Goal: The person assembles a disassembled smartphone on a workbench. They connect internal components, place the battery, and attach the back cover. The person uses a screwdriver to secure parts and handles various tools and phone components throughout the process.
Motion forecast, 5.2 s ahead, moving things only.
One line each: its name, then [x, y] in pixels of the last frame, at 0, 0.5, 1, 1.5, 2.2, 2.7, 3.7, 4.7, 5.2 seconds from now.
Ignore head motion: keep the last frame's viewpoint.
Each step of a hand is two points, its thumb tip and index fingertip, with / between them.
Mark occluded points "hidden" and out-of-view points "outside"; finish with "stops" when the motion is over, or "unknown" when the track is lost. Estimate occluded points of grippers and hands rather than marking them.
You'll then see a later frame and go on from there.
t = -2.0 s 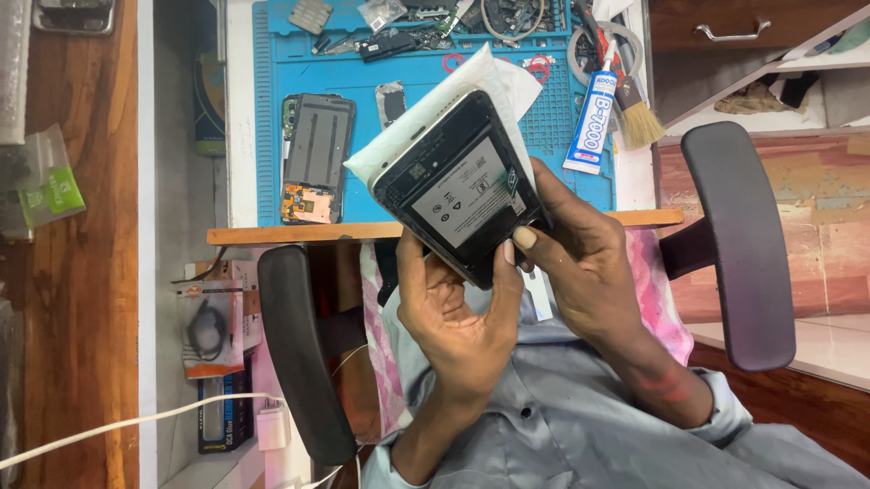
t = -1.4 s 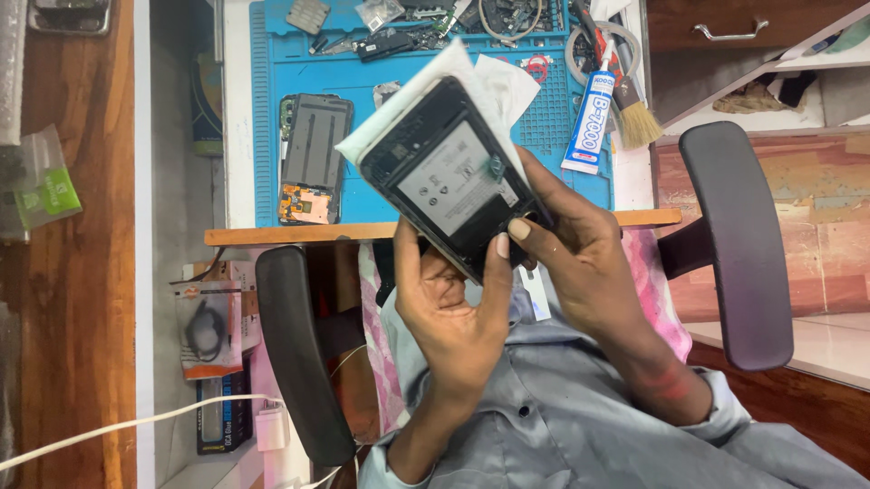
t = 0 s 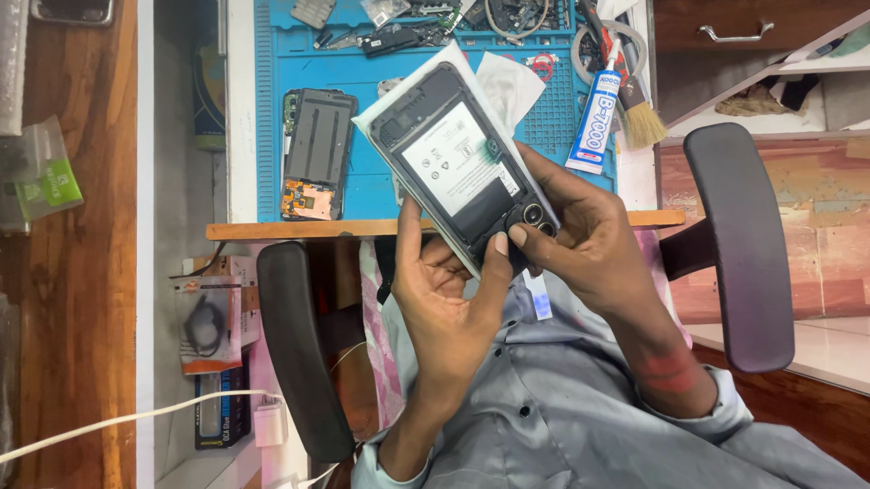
backless smartphone with white foam pad: [459, 168] [462, 170] [452, 186] [433, 210] [533, 282] [519, 295] [419, 284] [510, 101] [507, 102]
left hand: [499, 244]/[411, 184] [500, 246]/[420, 182] [493, 236]/[419, 189] [484, 240]/[384, 197] [403, 225]/[446, 203] [480, 225]/[490, 187] [380, 228]/[409, 213] [405, 148]/[406, 124] [448, 146]/[442, 134]
right hand: [512, 232]/[515, 148] [513, 237]/[512, 153] [507, 245]/[508, 165] [513, 244]/[510, 167] [530, 219]/[499, 161] [542, 205]/[507, 180] [477, 134]/[465, 117] [521, 93]/[536, 73] [569, 205]/[545, 191]

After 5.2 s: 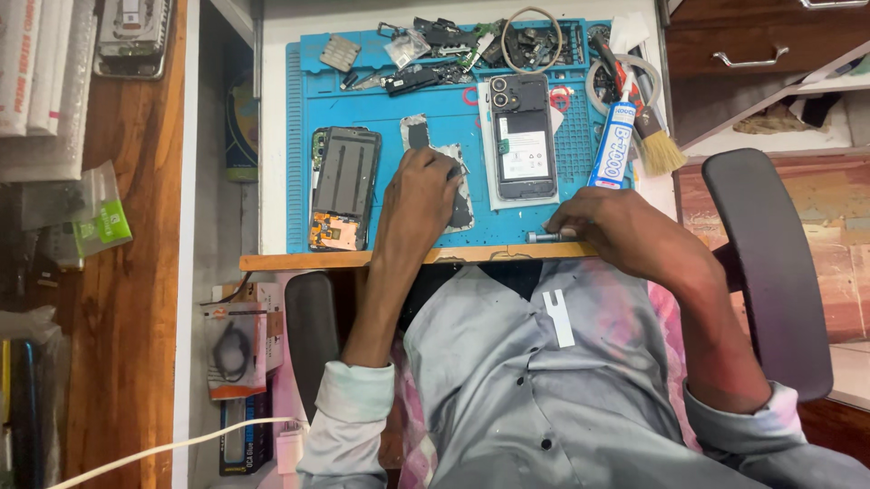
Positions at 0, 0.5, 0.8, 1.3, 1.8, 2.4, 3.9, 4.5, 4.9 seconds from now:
silver precision screwdriver: [555, 236] [552, 221] [492, 126] [453, 124] [453, 123] [445, 121] [448, 151] [439, 175] [462, 151]
left hand: [458, 181]/[452, 169] [411, 180]/[406, 157] [415, 194]/[407, 170] [412, 193]/[406, 164] [413, 189]/[409, 164] [412, 192]/[406, 164] [408, 187]/[404, 165] [402, 182]/[404, 164] [421, 186]/[417, 168]
right hand: [579, 236]/[554, 223] [572, 224]/[560, 209] [490, 131]/[504, 87] [454, 119]/[468, 62] [444, 110]/[456, 43] [449, 113]/[459, 59] [454, 154]/[456, 97] [447, 177]/[447, 120] [467, 148]/[479, 93]

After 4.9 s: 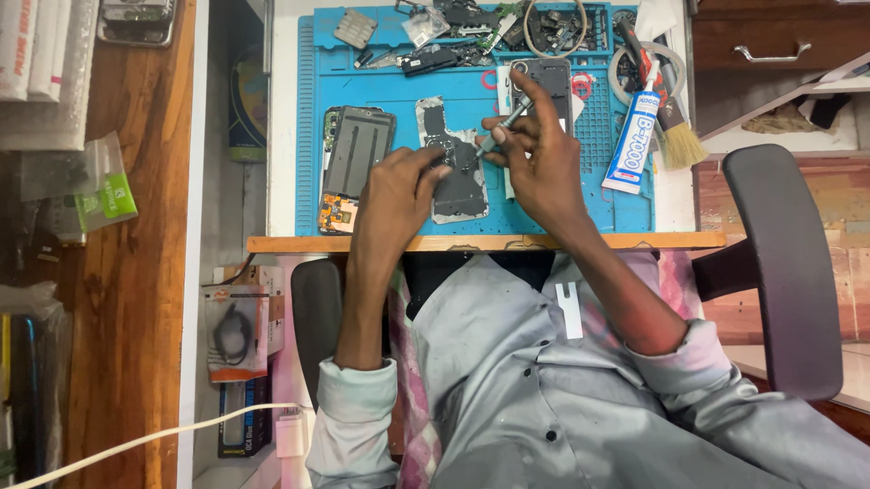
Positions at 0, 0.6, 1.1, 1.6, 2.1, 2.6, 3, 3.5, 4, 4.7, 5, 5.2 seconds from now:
silver precision screwdriver: [500, 130] [511, 135] [516, 136] [519, 135] [526, 133] [524, 132] [525, 132] [525, 132] [528, 132] [596, 41] [587, 40] [586, 43]
left hand: [446, 167]/[441, 148] [480, 175]/[463, 160] [473, 167]/[469, 161] [464, 169]/[471, 154] [463, 166]/[468, 150] [466, 168]/[471, 152] [467, 169]/[472, 153] [466, 168]/[471, 152] [467, 169]/[471, 150] [455, 171]/[460, 162] stops
right hand: [496, 129]/[513, 70] [515, 131]/[540, 82] [520, 130]/[548, 79] [524, 130]/[553, 81] [533, 124]/[566, 76] [532, 127]/[564, 76] [533, 126]/[565, 76] [529, 127]/[566, 72] [533, 125]/[569, 72] [591, 32]/outside [565, 48]/outside [564, 52]/outside

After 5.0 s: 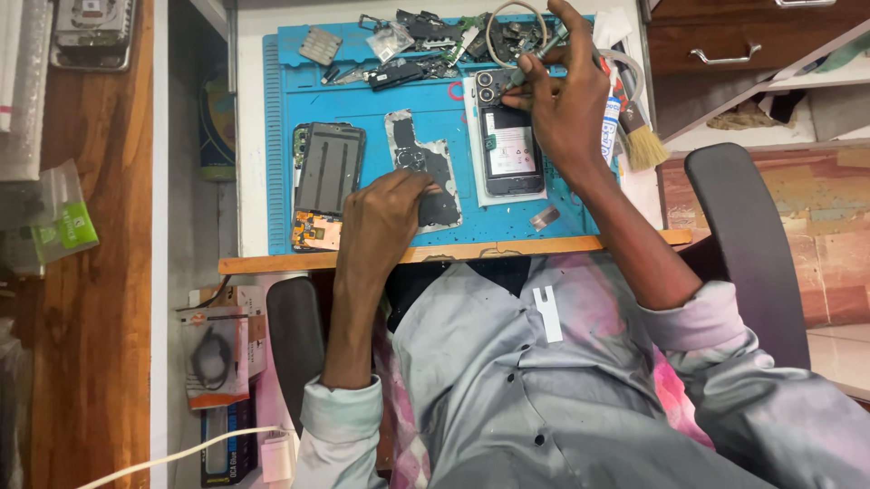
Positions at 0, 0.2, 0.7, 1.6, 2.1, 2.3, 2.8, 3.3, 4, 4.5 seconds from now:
silver precision screwdriver: [544, 54] [542, 57] [518, 66] [502, 68] [497, 70] [496, 69] [497, 67] [501, 65] [514, 99] [539, 108]
left hand: [422, 186]/[428, 179] [423, 188]/[427, 179] [422, 189]/[426, 180] [432, 188]/[430, 185] [437, 192]/[439, 185] [437, 194]/[441, 188] [440, 195]/[442, 188] [439, 193]/[439, 190] [434, 189]/[433, 187] [433, 188]/[431, 185]
right hand: [523, 62]/[553, 5] [523, 67]/[551, 9] [503, 82]/[501, 14] [486, 82]/[473, 11] [483, 79]/[465, 11] [499, 77]/[473, 16] [482, 91]/[479, 27] [492, 83]/[485, 17] [512, 98]/[541, 40] [534, 107]/[570, 54]

